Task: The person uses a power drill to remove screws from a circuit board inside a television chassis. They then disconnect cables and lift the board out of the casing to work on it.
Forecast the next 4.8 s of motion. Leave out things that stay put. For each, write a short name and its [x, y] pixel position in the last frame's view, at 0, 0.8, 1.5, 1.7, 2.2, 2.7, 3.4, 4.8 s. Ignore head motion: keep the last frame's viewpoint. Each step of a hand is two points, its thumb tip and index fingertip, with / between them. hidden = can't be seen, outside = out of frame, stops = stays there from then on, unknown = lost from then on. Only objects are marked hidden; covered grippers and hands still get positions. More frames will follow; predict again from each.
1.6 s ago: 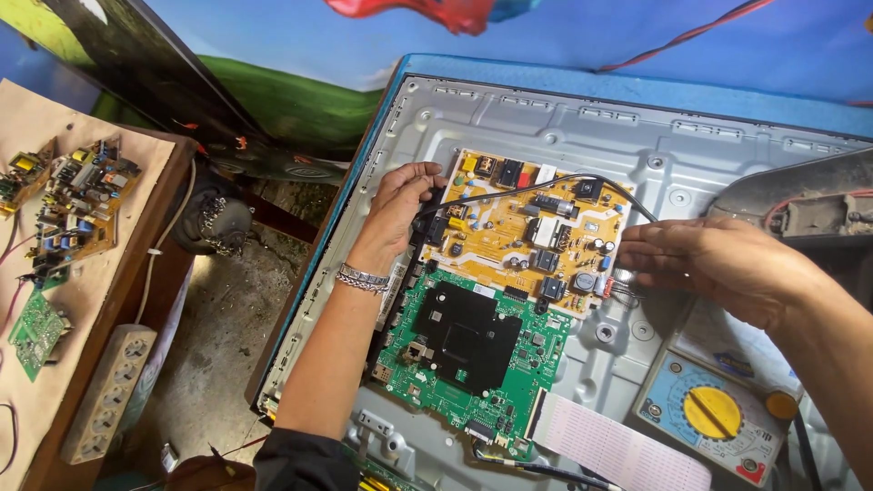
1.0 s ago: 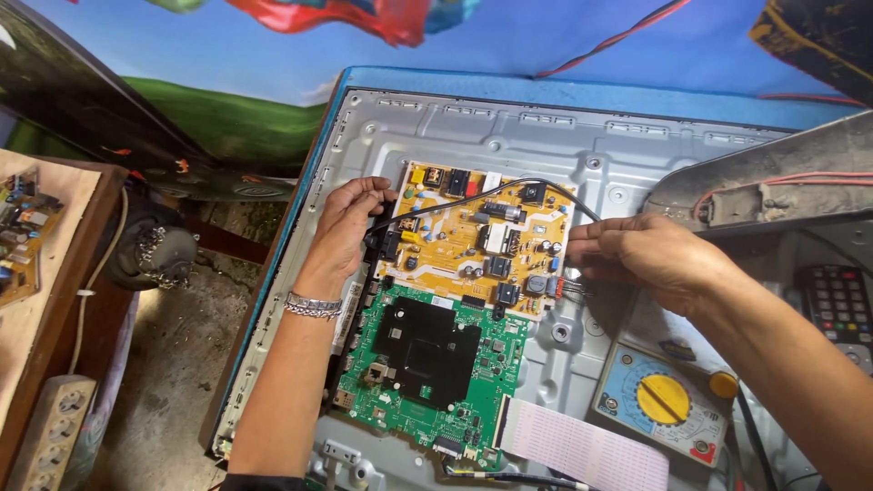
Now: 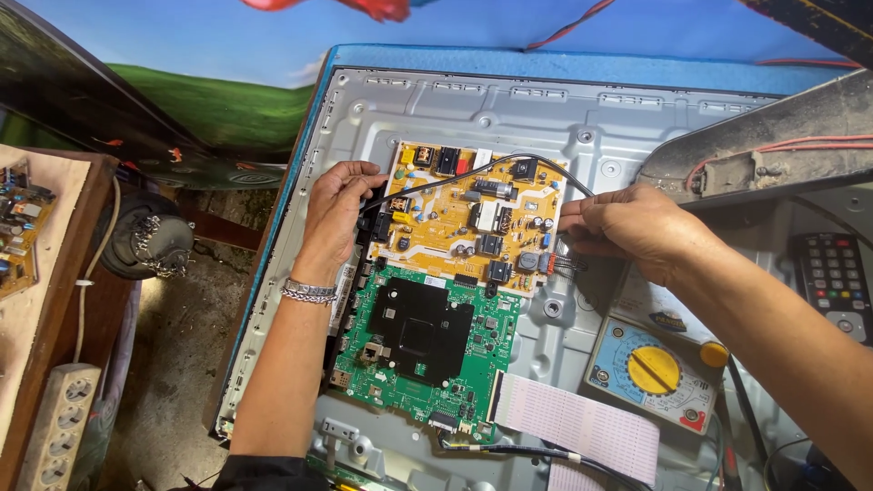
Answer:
wide white ribbon cable: [577, 424] [577, 424] [577, 424] [577, 424] [577, 424] [577, 424] [572, 462] [595, 482]
left hand: [379, 181]/[380, 170] [367, 188]/[377, 172] [366, 203]/[377, 183] [363, 229]/[373, 204] [473, 412]/[481, 384] [473, 426]/[478, 390] [355, 315]/[346, 286] [355, 307]/[347, 283]
right hand: [583, 226]/[561, 216] [513, 348]/[513, 324] [517, 355]/[505, 337] [511, 379]/[516, 345] [499, 460]/[499, 404] [523, 413]/[513, 351] [505, 395]/[492, 384] [500, 413]/[509, 429]

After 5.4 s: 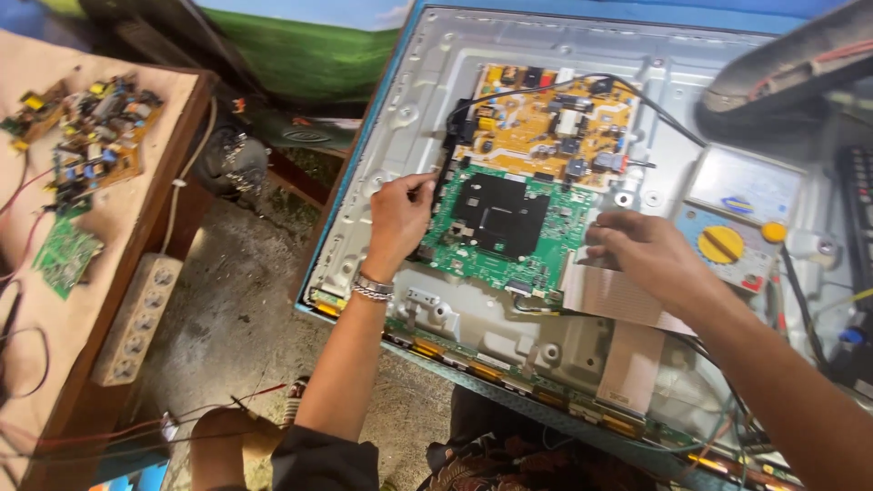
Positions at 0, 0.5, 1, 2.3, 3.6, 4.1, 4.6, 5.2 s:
left hand: [432, 185]/[438, 178] [448, 197]/[433, 181] [445, 277]/[443, 224] [440, 276]/[427, 226] [440, 284]/[435, 238] [438, 273]/[433, 245] stops
right hand: [600, 233]/[597, 221] [600, 209]/[592, 208] [609, 220]/[602, 205] [611, 233]/[607, 205] [618, 231]/[615, 208] [616, 242]/[625, 204] [594, 220]/[615, 194] [622, 236]/[641, 206]

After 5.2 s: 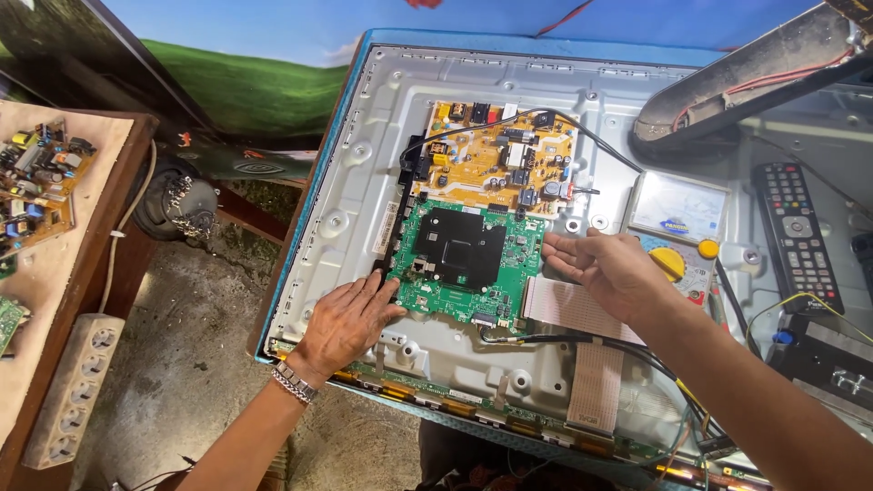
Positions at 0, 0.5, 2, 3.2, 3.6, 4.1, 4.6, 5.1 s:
left hand: [402, 311]/[396, 283] [404, 311]/[401, 283] [401, 309]/[374, 278] [399, 282]/[390, 277] [397, 280]/[378, 278] [398, 285]/[382, 277] [386, 287]/[371, 280] [387, 292]/[380, 288]
right hand: [575, 265]/[589, 231] [575, 264]/[590, 233] [589, 268]/[585, 232] [586, 249]/[586, 233] [579, 262]/[571, 237] [582, 244]/[569, 238] [540, 364]/[532, 351] [555, 388]/[543, 358]

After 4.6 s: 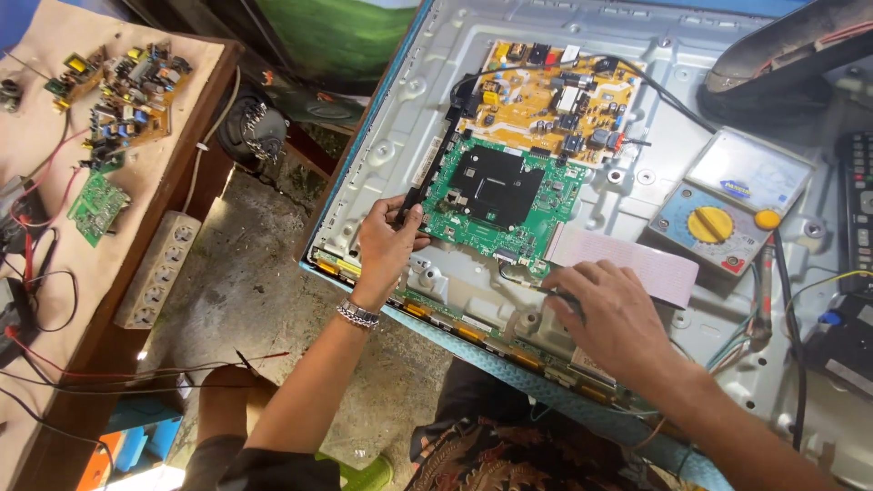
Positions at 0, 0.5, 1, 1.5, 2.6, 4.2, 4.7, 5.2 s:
black power cord: [607, 56] [607, 56] [607, 56] [607, 56] [607, 56] [606, 66] [603, 71] [586, 53]
left hand: [416, 206]/[406, 201] [417, 211]/[412, 209] [409, 210]/[407, 204] [410, 212]/[409, 207] [411, 212]/[408, 203] [459, 91]/[458, 89] [457, 94]/[454, 93] [452, 16]/[446, 13]
right hand: [552, 303]/[547, 290] [560, 323]/[553, 292] [557, 324]/[549, 288] [559, 327]/[551, 293] [563, 323]/[555, 297] [540, 314]/[549, 335] [553, 335]/[545, 303] [552, 332]/[544, 300]

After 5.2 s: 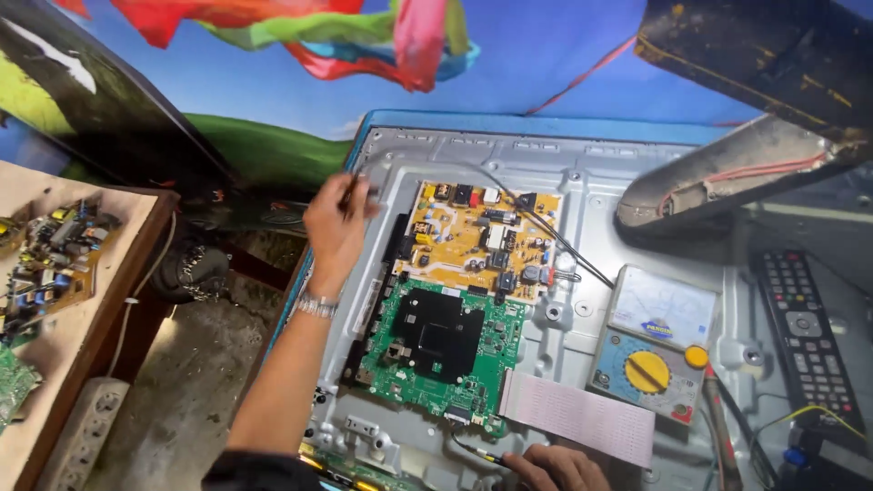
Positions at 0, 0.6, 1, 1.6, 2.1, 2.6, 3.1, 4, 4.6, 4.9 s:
black power cord: [507, 191] [576, 143] stops
wide white ribbon cable: [578, 416] [578, 416] [578, 416] [578, 416] [578, 416] [578, 416] [570, 440] [578, 449] [565, 439] [567, 443]
left hand: [369, 186]/[364, 181] [478, 122]/[472, 105] [391, 211]/[395, 196] [396, 204]/[403, 190] [396, 211]/[403, 197] [345, 372]/[337, 339] [361, 398]/[351, 367] [354, 369]/[352, 364] [365, 356]/[360, 350] [448, 328]/[444, 325]
right hand: [521, 484]/[506, 450] [509, 489]/[499, 456] [607, 374]/[582, 350] [561, 219]/[559, 220] [560, 236]/[559, 223] [538, 428]/[534, 386] [501, 447]/[513, 404] [489, 405]/[519, 372] [506, 383]/[520, 365] [507, 394]/[519, 368]

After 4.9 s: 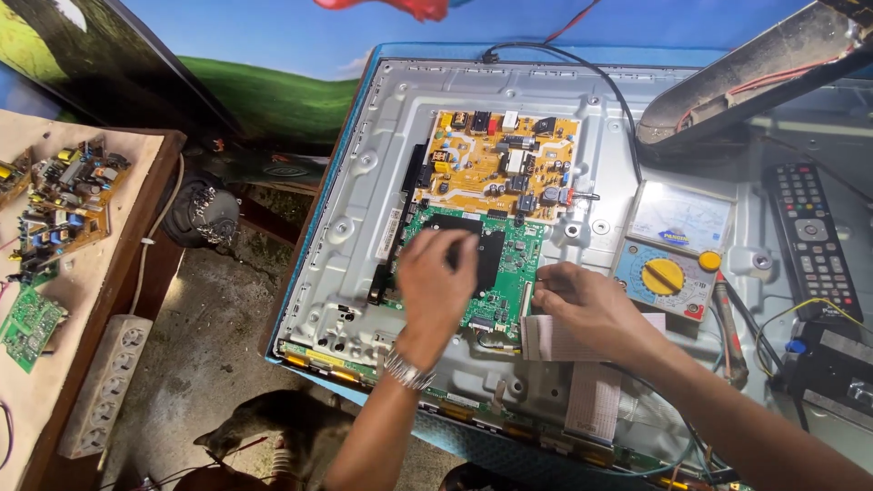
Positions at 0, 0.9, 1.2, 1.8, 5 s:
wide white ribbon cable: [589, 338] [596, 341] [597, 318] stops
left hand: [474, 240]/[469, 239] [524, 219]/[510, 221] [525, 218]/[511, 221] [525, 225]/[520, 219] [427, 204]/[430, 200]
right hand: [534, 293]/[542, 276] [553, 309]/[549, 280] [628, 327]/[614, 309] [733, 339]/[743, 314] unknown

